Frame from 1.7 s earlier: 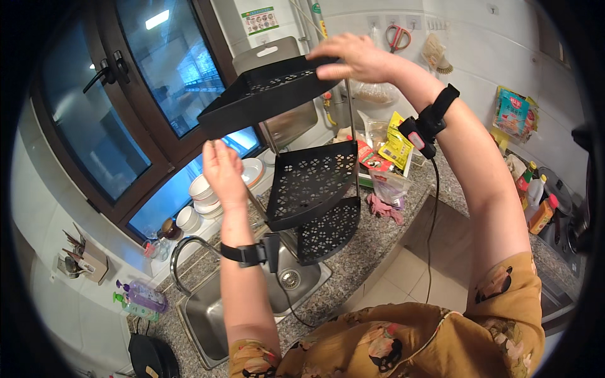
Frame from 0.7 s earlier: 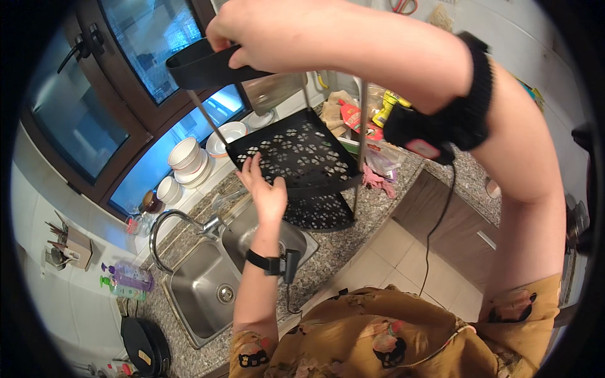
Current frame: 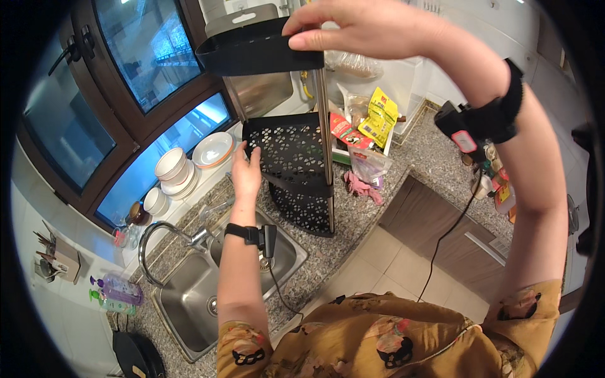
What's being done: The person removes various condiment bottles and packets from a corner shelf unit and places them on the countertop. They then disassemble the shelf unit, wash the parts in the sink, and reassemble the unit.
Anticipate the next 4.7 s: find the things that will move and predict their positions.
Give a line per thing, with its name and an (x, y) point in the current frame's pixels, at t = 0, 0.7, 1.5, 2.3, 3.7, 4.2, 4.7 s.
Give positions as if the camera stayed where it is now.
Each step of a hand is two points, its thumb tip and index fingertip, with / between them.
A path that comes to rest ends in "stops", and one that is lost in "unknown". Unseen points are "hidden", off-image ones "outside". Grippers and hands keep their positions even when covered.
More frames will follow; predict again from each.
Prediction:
black perforated corner tray: (260, 49) (259, 45) (282, 38) (256, 45) (274, 43) (280, 33) (286, 28)
black tiered corner shelf unit: (293, 163) (294, 156) (314, 148) (295, 144) (303, 134) (324, 117) (331, 114)
steel support rod: (319, 101) (348, 102) (353, 74) (342, 66) (347, 70) (337, 66) (339, 64)
steel support rod: (236, 99) (260, 86) (291, 71) (300, 74) (316, 70) hidden hidden
steel support rod: (323, 123) (311, 103) (248, 125) (223, 144) (225, 141) (252, 124) (265, 118)
left hand: (255, 151)/(247, 142) (308, 101)/(324, 122) (226, 106)/(255, 127) (355, 63)/(345, 67) (354, 66)/(355, 84) (340, 55)/(345, 66) (341, 50)/(347, 65)
right hand: (289, 47)/(295, 39) (257, 41)/(280, 47) (339, 15)/(334, 9) (299, 17)/(316, 27) (330, 13)/(332, 29) (317, 18)/(340, 32) (318, 3)/(335, 20)

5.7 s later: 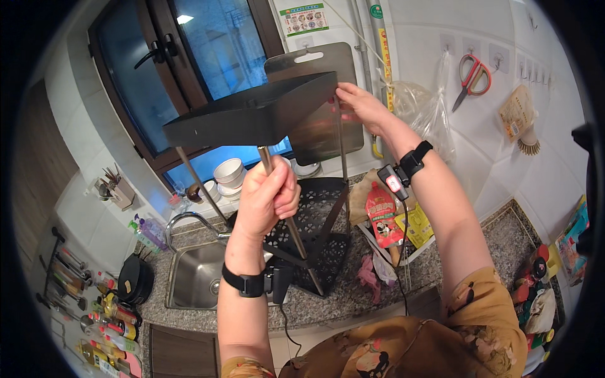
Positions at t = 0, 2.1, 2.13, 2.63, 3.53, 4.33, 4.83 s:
black perforated corner tray: (253, 112) (248, 141) (250, 138) (258, 135) (273, 82) (233, 106) (162, 328)
black tiered corner shelf unit: (310, 225) (292, 234) (291, 232) (289, 232) (284, 234) (306, 248) (306, 248)
steel support rod: (282, 203) (217, 246) (217, 242) (217, 242) (210, 232) (231, 252) (231, 252)
steel support rod: (340, 140) (370, 154) (369, 153) (362, 148) (350, 139) (353, 205) (353, 205)
steel support rod: (201, 186) (239, 193) (238, 191) (236, 193) (225, 177) stops
left hand: (279, 162)/(284, 183) (378, 145)/(380, 160) (377, 145)/(379, 159) (360, 138)/(365, 143) (364, 131)/(348, 111) (267, 309)/(248, 261) (155, 364)/(154, 350)
right hand: (335, 88)/(329, 87) (311, 103)/(358, 114) (313, 101)/(358, 114) (325, 84)/(346, 109) outside/(423, 9) (497, 75)/(477, 95) (226, 313)/(216, 319)

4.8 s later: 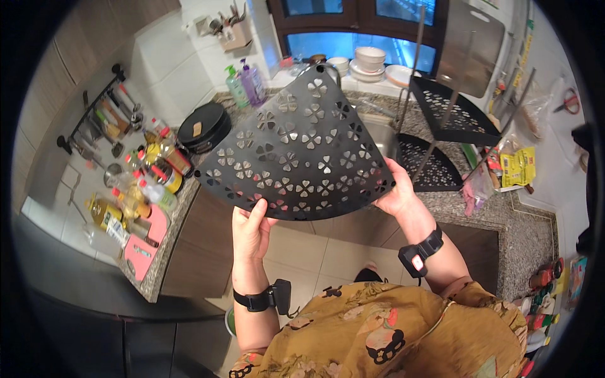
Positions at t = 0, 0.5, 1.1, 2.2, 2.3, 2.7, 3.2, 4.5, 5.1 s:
black perforated corner tray: (298, 151) (268, 169) (263, 148) (240, 136) (239, 138) (242, 139) (273, 137) (301, 145) (308, 149)
steel wool scrubber: hidden hidden hidden (310, 185) (311, 188) (317, 181) (360, 159) (363, 166) (363, 166)
left hand: (262, 201)/(260, 182) (239, 191)/(236, 181) (246, 165)/(244, 160) (222, 147)/(225, 141) (220, 149)/(224, 143) (223, 149)/(228, 142) (250, 144)/(256, 136) (289, 149)/(298, 143) (432, 155)/(435, 144)
right hand: (384, 156)/(369, 159) (353, 167)/(344, 173) (303, 157)/(303, 163) (308, 182)/(307, 183) (308, 183)/(307, 183) (311, 176)/(315, 175) (339, 150)/(348, 144) (395, 158)/(399, 160) (456, 116)/(458, 111)

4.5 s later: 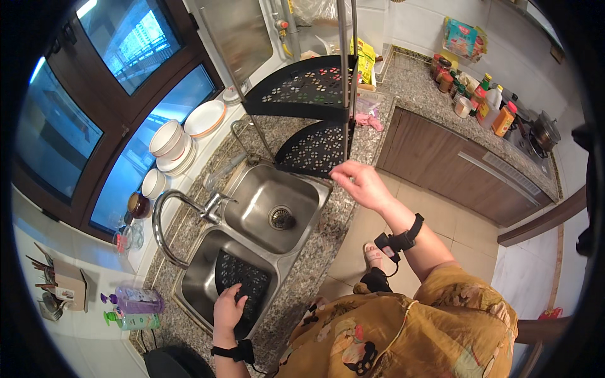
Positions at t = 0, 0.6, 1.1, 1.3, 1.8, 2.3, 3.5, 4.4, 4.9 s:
black tiered corner shelf unit: (307, 112) (301, 110) (289, 114) (302, 111) (310, 108) (311, 111) (323, 112) (325, 114) (320, 107)
steel support rod: (343, 52) (343, 52) (347, 24) (364, 13) (350, 22) (352, 12) (383, 10) (344, 88) (342, 44)
steel support rod: (354, 28) (354, 28) (354, 28) (354, 28) (360, 20) (361, 16) (391, 8) (367, 74) (350, 42)
steel support rod: (221, 55) (221, 55) (221, 55) (221, 55) (221, 55) (221, 55) (221, 55) (225, 73) (245, 86)
left hand: (247, 298)/(240, 285) (340, 137)/(328, 127) (346, 121)/(344, 123) (349, 119)/(345, 119) (343, 121)/(342, 125) (341, 125)/(340, 130) (342, 132)/(340, 138) (322, 157)/(302, 145) (308, 143)/(281, 132)
right hand: (334, 179)/(334, 176) (352, 83)/(339, 77) (352, 25)/(346, 58) outside/(357, 13) (351, 27)/(343, 32) (349, 26)/(349, 36) outside (375, 108)/(382, 109) (360, 59)/(354, 54)

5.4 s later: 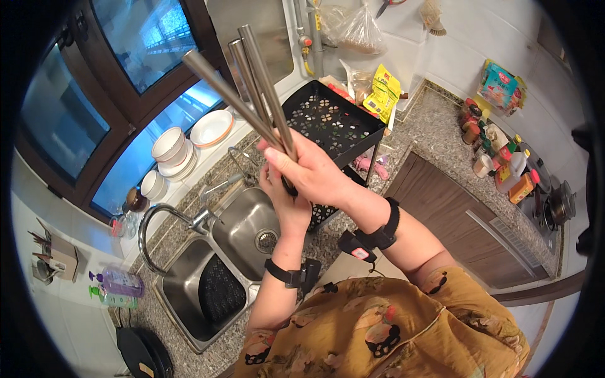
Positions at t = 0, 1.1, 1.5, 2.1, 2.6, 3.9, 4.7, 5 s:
black tiered corner shelf unit: (329, 130) (323, 150) (314, 159) (316, 156) (308, 155) (309, 144) (313, 145) (318, 142)
steel support rod: (268, 99) (428, 151) (376, 183) (364, 177) hidden hidden hidden hidden
steel support rod: (252, 94) (432, 152) (376, 185) (365, 180) hidden hidden hidden hidden
steel support rod: (236, 102) (424, 151) (373, 182) (363, 177) hidden hidden hidden hidden
left hand: (306, 173)/(280, 154) (293, 181)/(281, 171) (275, 194)/(266, 184) (281, 199)/(263, 180) (304, 199)/(300, 194) (313, 201)/(314, 200) (318, 203)/(319, 200) (319, 200)/(317, 197)
right hand: (266, 153)/(260, 144) (417, 163)/(419, 164) (384, 200)/(387, 196) (359, 174)/(363, 162) (343, 184)/(343, 169) (280, 212)/(312, 195) (286, 209)/(319, 196) (282, 199)/(309, 195)

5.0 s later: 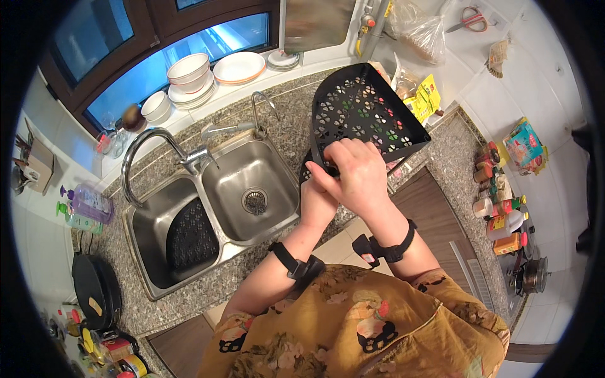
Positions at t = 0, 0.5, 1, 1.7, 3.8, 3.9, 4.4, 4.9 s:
black tiered corner shelf unit: (364, 121) (358, 122) (358, 121) (340, 132) (350, 138) stops
clear zip bag with purple strip: hidden hidden hidden hidden (389, 157) (394, 156) (412, 171) (453, 148)
left hand: (338, 180)/(337, 176) (354, 184)/(348, 177) (356, 186)/(351, 180) (291, 151)/(291, 149) (357, 186)/(357, 173) (355, 186)/(354, 173) (353, 186)/(350, 172) (351, 188)/(355, 184)
right hand: (308, 165)/(339, 171) (321, 166)/(343, 181) (322, 169)/(346, 182) (392, 179)/(398, 161) (414, 172)/(410, 161) (422, 166)/(418, 156) (443, 179)/(441, 167) (477, 149)/(478, 142)

